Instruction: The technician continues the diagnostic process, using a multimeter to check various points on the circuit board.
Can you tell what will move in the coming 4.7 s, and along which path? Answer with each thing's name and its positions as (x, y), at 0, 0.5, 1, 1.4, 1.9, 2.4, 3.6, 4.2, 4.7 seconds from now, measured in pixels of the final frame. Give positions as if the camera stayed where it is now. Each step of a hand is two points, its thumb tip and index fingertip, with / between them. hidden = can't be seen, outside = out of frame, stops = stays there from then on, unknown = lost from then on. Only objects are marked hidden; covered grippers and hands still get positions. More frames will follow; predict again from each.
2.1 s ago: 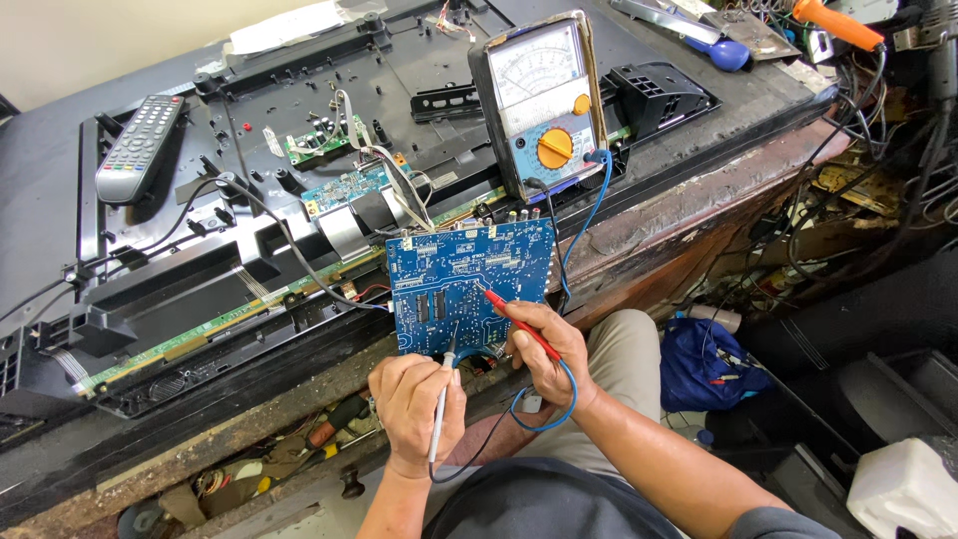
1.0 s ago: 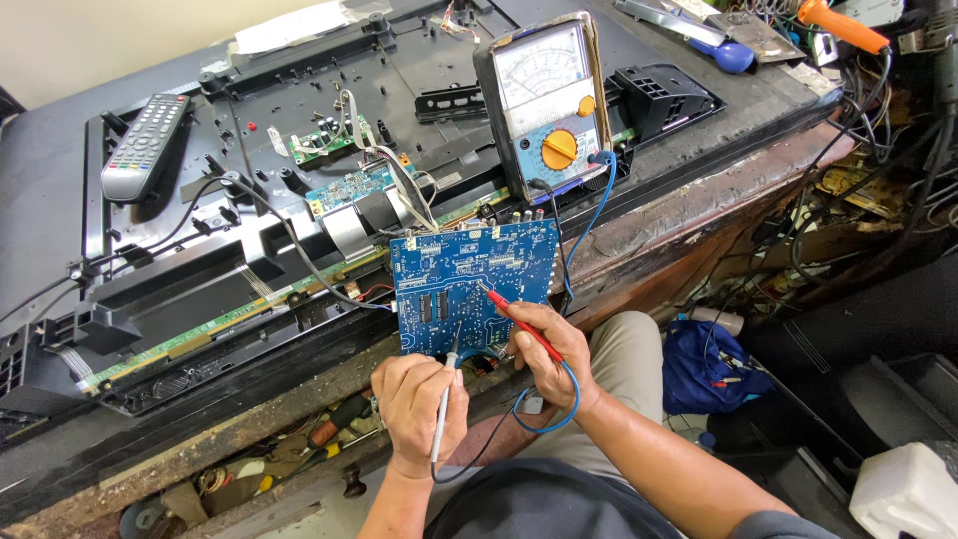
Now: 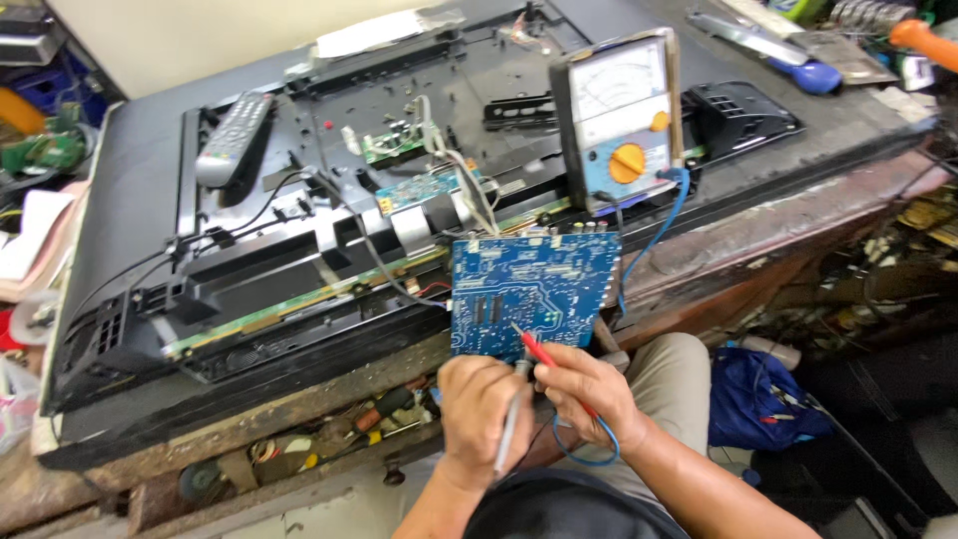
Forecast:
black TV remote control: (233, 138) (233, 138) (234, 132) (150, 112) (445, 333) (451, 351) (374, 383) (369, 380) (305, 292)
red multimeter probe with blue lead: (555, 371) (582, 373) (589, 356) (587, 383) (545, 383) (552, 393) (538, 411) (544, 412) (546, 414)
white multimeter probe with black lead: (510, 415) (585, 423) (605, 413) (610, 439) (563, 452) (592, 450) (585, 461) (591, 461) (594, 462)
left hand: (525, 380)/(522, 382) (267, 156)/(254, 140) (239, 163)/(207, 132) (178, 170)/(126, 122) (451, 366)/(469, 321) (455, 352)/(447, 329) (420, 342)/(393, 365) (425, 326)/(391, 348) (415, 270)/(380, 281)
right hand: (556, 387)/(541, 367) (562, 406)/(564, 372) (583, 401)/(581, 366) (567, 423)/(573, 389) (509, 427)/(516, 378) (535, 410)/(527, 387) (516, 430)/(507, 424) (522, 428)/(513, 421) (525, 434)/(514, 424)

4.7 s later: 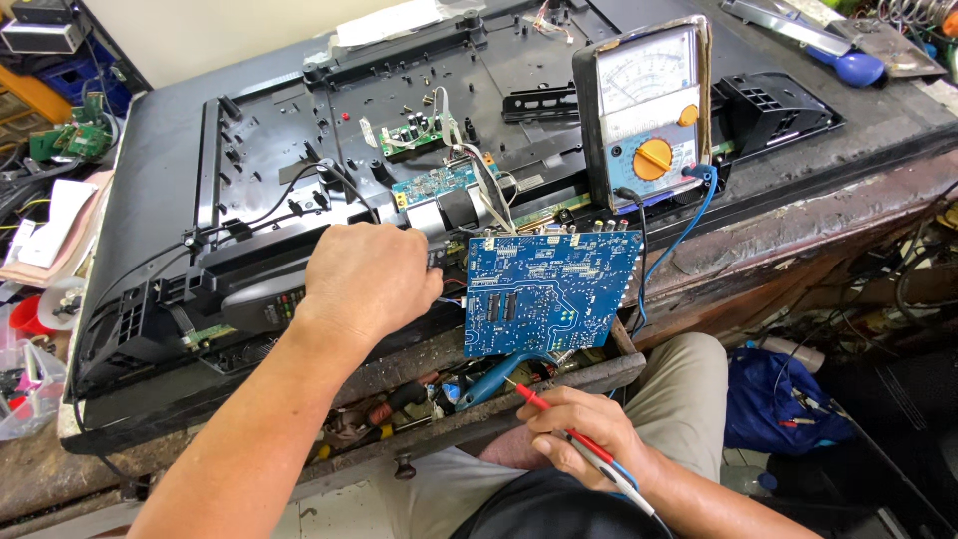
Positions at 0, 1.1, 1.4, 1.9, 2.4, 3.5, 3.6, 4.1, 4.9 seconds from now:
black TV remote control: (322, 289) (233, 190) (240, 208) stops
red multimeter probe with blue lead: (563, 421) (557, 416) (556, 428) (575, 399) (618, 371) (595, 376) (595, 377) (590, 356) (588, 344)
white multimeter probe with black lead: (612, 473) (602, 472) (563, 474) (541, 453) (505, 423) (510, 410) stops
left hand: (432, 269)/(396, 279) (248, 111)/(216, 126) (265, 145)/(234, 144) (500, 390)/(469, 349) (524, 400)/(521, 391) (525, 376)/(519, 375) stops
right hand: (541, 441)/(530, 429) (544, 430)/(523, 420) (531, 449)/(524, 429) (553, 418)/(545, 396) (615, 397)/(583, 351) (581, 380)/(572, 359) (581, 380)/(572, 358) (581, 367)/(575, 341) (578, 353)/(572, 329)

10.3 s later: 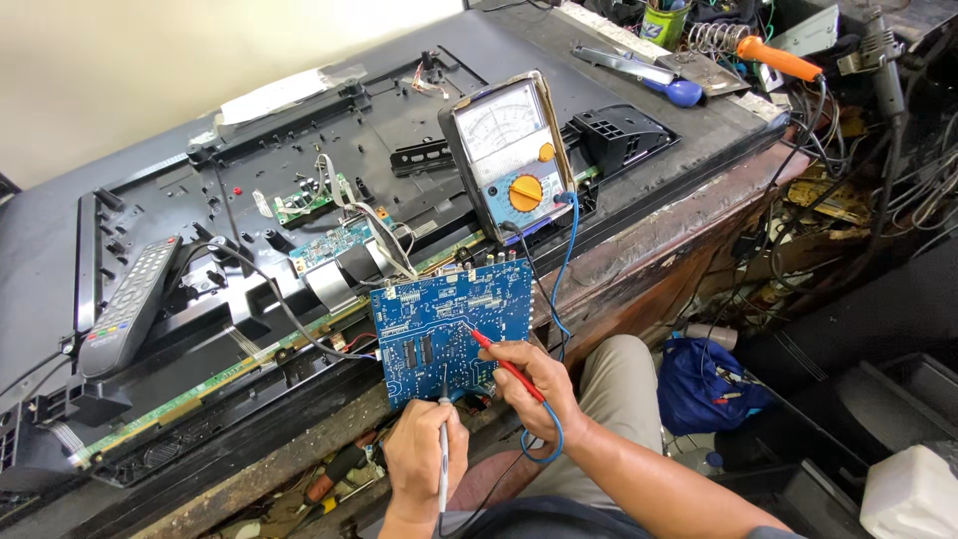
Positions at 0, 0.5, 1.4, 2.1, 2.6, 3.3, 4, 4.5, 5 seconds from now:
red multimeter probe with blue lead: (507, 364) (507, 365) (507, 364) (507, 366) (508, 364) (515, 375) (514, 377) (511, 372) (518, 415)
right hand: (498, 375)/(491, 348) (499, 375)/(491, 351) (498, 376)/(492, 348) (499, 376)/(493, 351) (499, 377)/(494, 351) (498, 384)/(499, 362) (497, 382)/(493, 357) (499, 383)/(493, 353) (497, 413)/(493, 405)

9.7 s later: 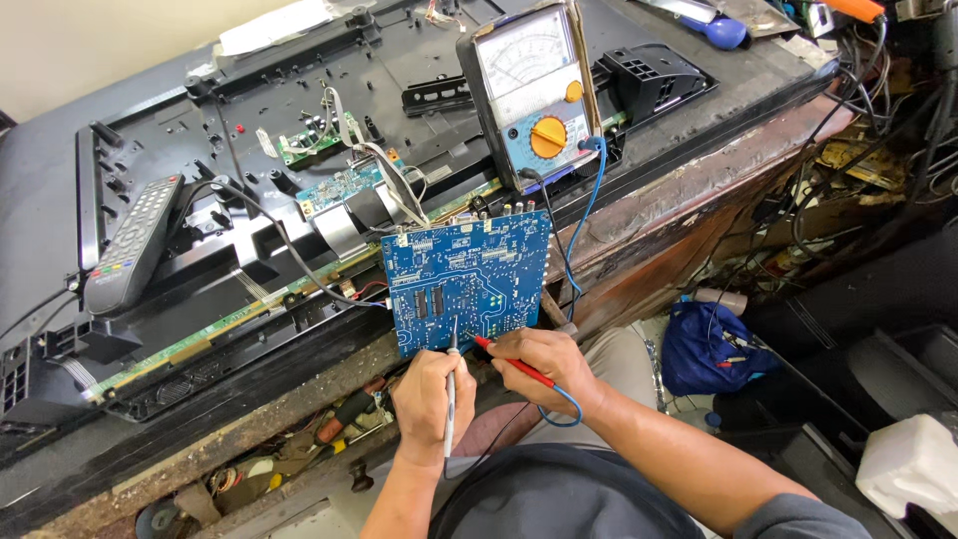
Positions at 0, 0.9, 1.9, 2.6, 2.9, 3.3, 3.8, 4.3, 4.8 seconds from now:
red multimeter probe with blue lead: (513, 359) (517, 359) (524, 364) (573, 125) (564, 130) (570, 135) (524, 359) (514, 361) (515, 363)
right hand: (495, 360)/(491, 353) (499, 360)/(494, 351) (505, 367)/(497, 354) (545, 142)/(549, 127) (548, 135)/(562, 146) (554, 155)/(545, 136) (508, 363)/(501, 340) (494, 359)/(491, 356) (496, 362)/(496, 357)

